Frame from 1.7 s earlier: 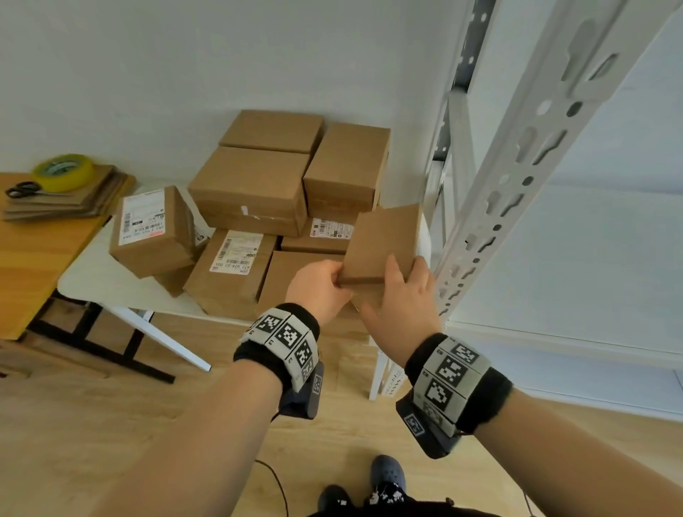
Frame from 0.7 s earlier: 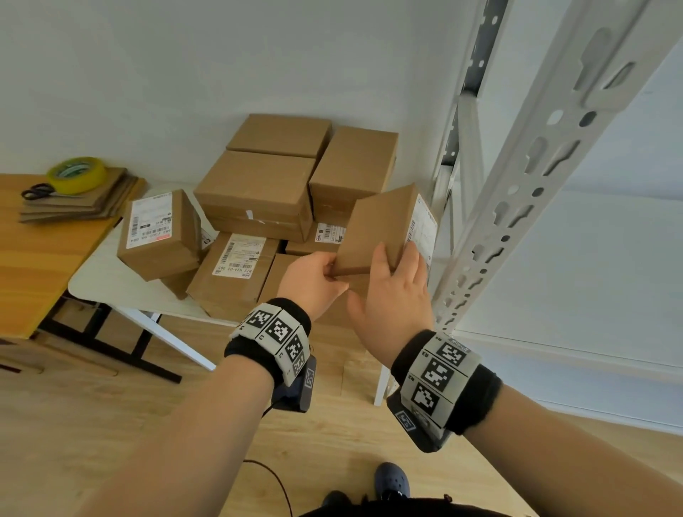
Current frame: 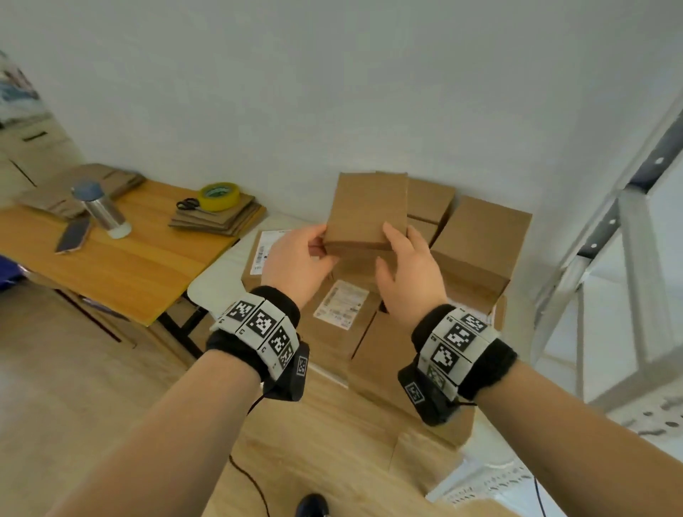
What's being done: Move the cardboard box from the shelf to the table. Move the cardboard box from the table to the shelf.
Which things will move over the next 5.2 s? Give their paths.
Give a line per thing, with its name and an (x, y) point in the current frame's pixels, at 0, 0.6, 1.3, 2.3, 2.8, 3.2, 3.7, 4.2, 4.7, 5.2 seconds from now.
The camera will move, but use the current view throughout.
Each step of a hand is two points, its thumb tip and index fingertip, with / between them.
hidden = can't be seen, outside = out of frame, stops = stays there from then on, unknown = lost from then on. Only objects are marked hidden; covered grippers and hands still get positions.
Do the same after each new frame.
small cardboard box: (366, 219) (304, 197) (314, 232) (314, 232) (314, 232) (314, 232) (314, 232) (314, 232) hidden hidden
slim labeled cardboard box: (386, 362) (386, 362) (386, 362) (386, 362) (414, 371) (431, 394) (423, 437) (496, 513) outside outside
left hand: (341, 254)/(343, 234) (276, 176)/(276, 185) (299, 186)/(296, 194) (377, 314)/(380, 307) (391, 401)/(376, 342) (395, 430)/(369, 370) (393, 456)/(359, 373) outside/(397, 433) outside/(593, 495) outside
right hand: (378, 257)/(385, 220) (308, 183)/(308, 183) (336, 184)/(334, 187) (440, 336)/(442, 325) (434, 431)/(450, 369) (466, 464)/(473, 400) outside/(488, 435) outside outside outside

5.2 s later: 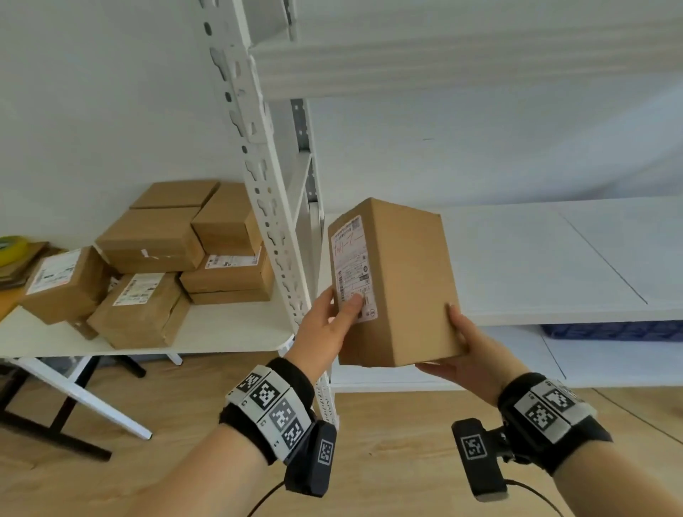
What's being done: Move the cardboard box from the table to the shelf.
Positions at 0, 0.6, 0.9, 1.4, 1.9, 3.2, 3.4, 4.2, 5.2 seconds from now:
slim labeled cardboard box: (393, 286) (382, 280) (386, 284) (374, 276) (369, 253) (337, 237) stops
left hand: (361, 292)/(356, 280) (370, 288)/(339, 274) (349, 299)/(359, 222) (359, 305)/(345, 229) (367, 281)/(330, 232) (322, 246)/(318, 217) (322, 245)/(316, 212) (260, 259)/(270, 257) (103, 227)/(93, 220)
right hand: (442, 308)/(426, 316) (386, 315)/(421, 266) (377, 297)/(399, 245) (369, 220)/(417, 201) (356, 249)/(376, 221) (346, 232)/(346, 207) (346, 232)/(347, 203) (299, 252)/(292, 247) (157, 244)/(175, 227)

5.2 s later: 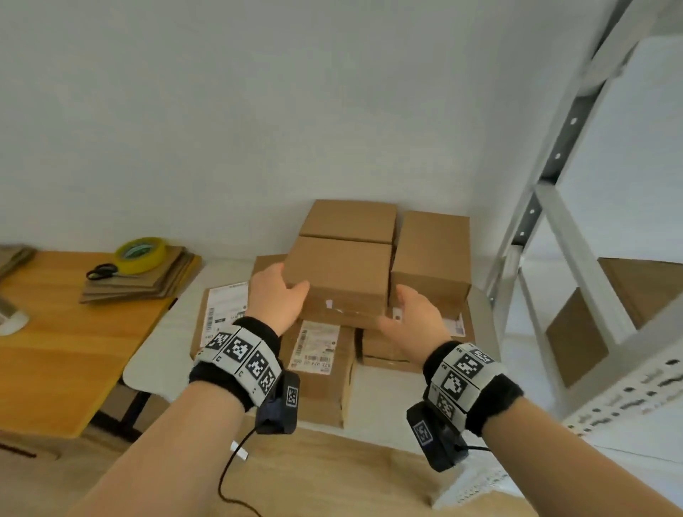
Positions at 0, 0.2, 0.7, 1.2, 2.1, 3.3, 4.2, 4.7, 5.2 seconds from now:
cardboard box with tape scraps: (337, 279) (335, 278) (326, 246) (396, 289) outside outside outside outside outside
left hand: (308, 279)/(287, 262) (299, 273)/(270, 259) (274, 234)/(253, 211) (333, 267)/(295, 214) outside outside outside outside outside
right hand: (379, 314)/(391, 285) (360, 308)/(381, 290) (358, 277)/(386, 237) (434, 376)/(498, 231) outside outside outside outside outside

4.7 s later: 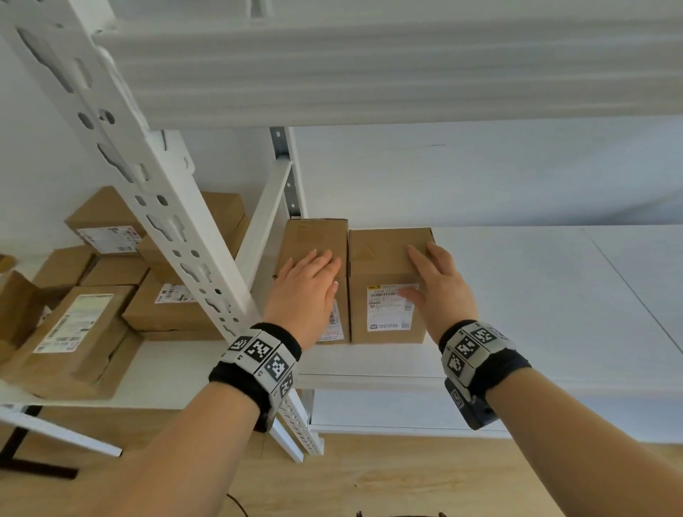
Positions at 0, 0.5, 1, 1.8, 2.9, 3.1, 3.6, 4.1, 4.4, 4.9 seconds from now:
clear-taped cardboard box: (208, 229) (208, 229) (208, 229) (208, 229) (208, 229) (208, 229) (209, 237) (120, 253) (69, 306) (117, 372)
left hand: (334, 277)/(339, 251) (333, 278)/(341, 253) (334, 279)/(338, 253) (282, 324)/(292, 304) (21, 275)/(42, 257) (88, 249)/(96, 233) (138, 239)/(152, 237) (41, 292)/(60, 277) outside outside
right hand: (402, 287)/(412, 246) (401, 286)/(411, 245) (401, 287)/(411, 245) (352, 309)/(340, 288) (115, 277)/(143, 238) (144, 252)/(187, 231) (193, 231)/(203, 243) (51, 291)/(87, 270) outside/(51, 332) outside/(86, 447)

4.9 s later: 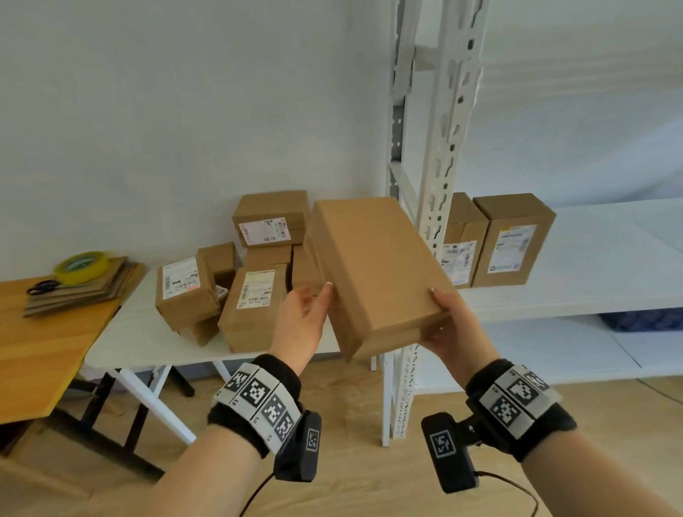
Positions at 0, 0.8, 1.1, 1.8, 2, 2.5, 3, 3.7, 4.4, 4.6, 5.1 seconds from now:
clear-taped cardboard box: (379, 275) (551, 288) (572, 295) (630, 271) (632, 273) (642, 254) (617, 246) (559, 252) (538, 245) stops
left hand: (329, 281)/(326, 281) (559, 292)/(549, 289) (643, 313)/(596, 291) (646, 275)/(594, 217) (654, 277)/(670, 198) (679, 274)/(622, 207) (681, 235)/(640, 224) (591, 196)/(579, 186) (547, 215)/(536, 199) stops
right hand: (429, 292)/(421, 287) (674, 313)/(628, 300) outside outside outside outside outside (616, 232)/(621, 209) (591, 224)/(594, 202) (588, 221)/(593, 198) (566, 223)/(557, 195)

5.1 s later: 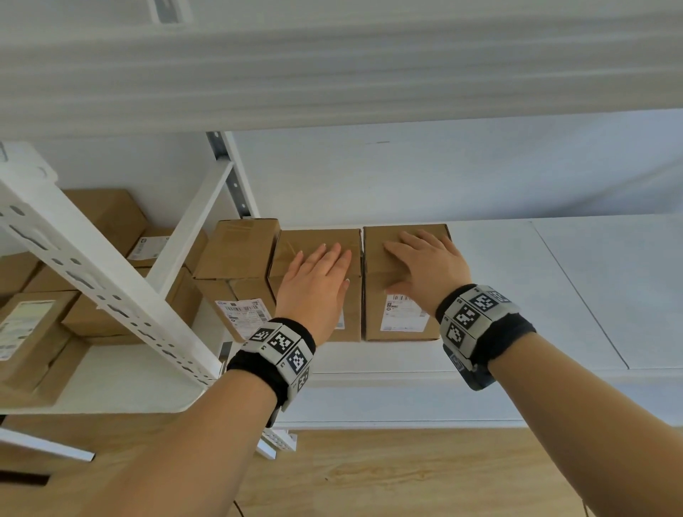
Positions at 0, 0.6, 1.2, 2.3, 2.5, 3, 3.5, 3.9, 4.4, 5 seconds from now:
clear-taped cardboard box: (406, 281) (406, 282) (399, 306) stops
cardboard box with barcode label: (105, 219) (105, 219) (105, 219) (105, 219) (105, 219) (105, 219) (103, 227) (81, 230) (24, 308) (90, 373)
left hand: (344, 274)/(348, 246) (348, 270)/(348, 245) (342, 268)/(340, 246) outside outside outside (18, 228)/(18, 231) outside outside outside
right hand: (382, 283)/(384, 237) (383, 283)/(385, 240) (387, 276)/(385, 263) outside outside (25, 241)/(62, 221) (70, 236)/(107, 216) (25, 217)/(67, 193) outside outside/(44, 401)

